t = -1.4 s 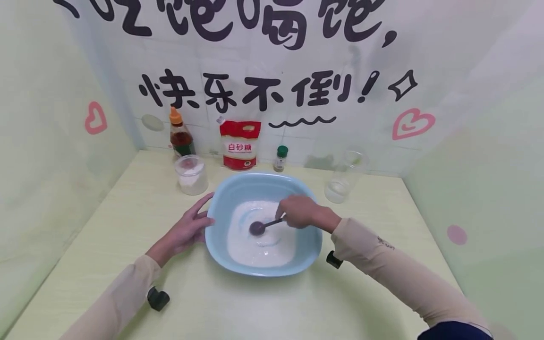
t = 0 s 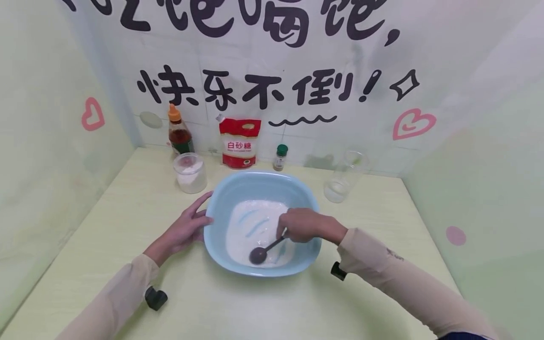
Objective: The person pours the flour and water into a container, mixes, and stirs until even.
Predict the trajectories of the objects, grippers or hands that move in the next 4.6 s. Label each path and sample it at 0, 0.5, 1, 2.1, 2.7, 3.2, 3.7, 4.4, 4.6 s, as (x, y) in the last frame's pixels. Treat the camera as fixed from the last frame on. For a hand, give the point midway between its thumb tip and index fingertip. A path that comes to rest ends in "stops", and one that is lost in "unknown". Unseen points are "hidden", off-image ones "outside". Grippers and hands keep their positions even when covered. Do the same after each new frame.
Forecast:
dark brown spoon: (265, 249) (243, 223) (295, 206) (262, 204) (298, 238) (243, 236) (270, 199) (290, 236) (283, 250)
right hand: (285, 241) (260, 216) (309, 201) (281, 205) (313, 226) (262, 228) (281, 203) (292, 234) (291, 241)

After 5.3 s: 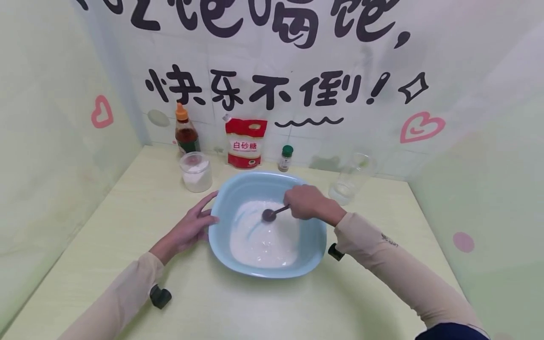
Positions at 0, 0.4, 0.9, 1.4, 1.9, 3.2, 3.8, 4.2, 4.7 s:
dark brown spoon: (275, 212) (297, 232) (248, 239) (280, 209) (295, 251) (306, 218) (261, 244) (270, 212) (297, 228)
right hand: (293, 212) (313, 226) (267, 231) (299, 209) (312, 237) (322, 213) (278, 235) (287, 210) (312, 219)

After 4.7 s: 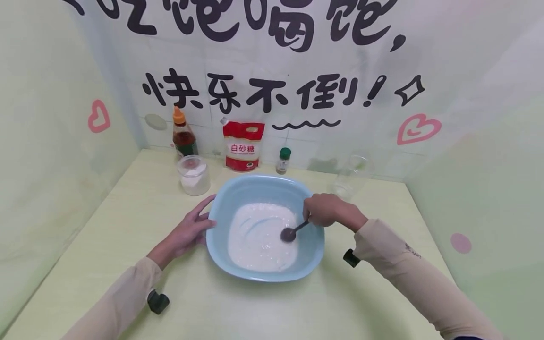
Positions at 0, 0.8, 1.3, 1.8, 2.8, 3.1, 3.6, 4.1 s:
dark brown spoon: (295, 230) (255, 219) (299, 230) (258, 248) (302, 226) (275, 254) (243, 223) (291, 206)
right hand: (310, 222) (273, 216) (318, 222) (274, 236) (316, 219) (290, 242) (260, 219) (305, 206)

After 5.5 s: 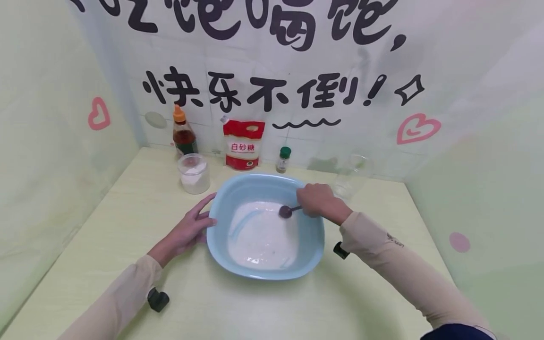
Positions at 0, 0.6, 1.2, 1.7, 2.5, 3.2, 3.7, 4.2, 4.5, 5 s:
dark brown spoon: (292, 210) (257, 249) (273, 206) (289, 236) (278, 205) (280, 253) (258, 208) (302, 222) (285, 252) (243, 229)
right hand: (306, 206) (274, 239) (290, 207) (308, 229) (292, 204) (291, 240) (271, 209) (314, 216) (299, 240) (260, 222)

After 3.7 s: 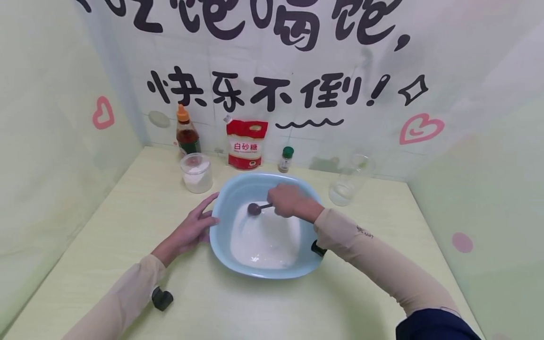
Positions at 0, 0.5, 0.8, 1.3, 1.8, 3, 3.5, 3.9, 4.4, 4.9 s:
dark brown spoon: (261, 207) (305, 222) (288, 252) (246, 228) (299, 210) (286, 208) (264, 246) (257, 224) (299, 216) (260, 237)
right hand: (274, 208) (317, 215) (302, 239) (263, 222) (315, 207) (303, 208) (283, 238) (275, 220) (315, 213) (279, 231)

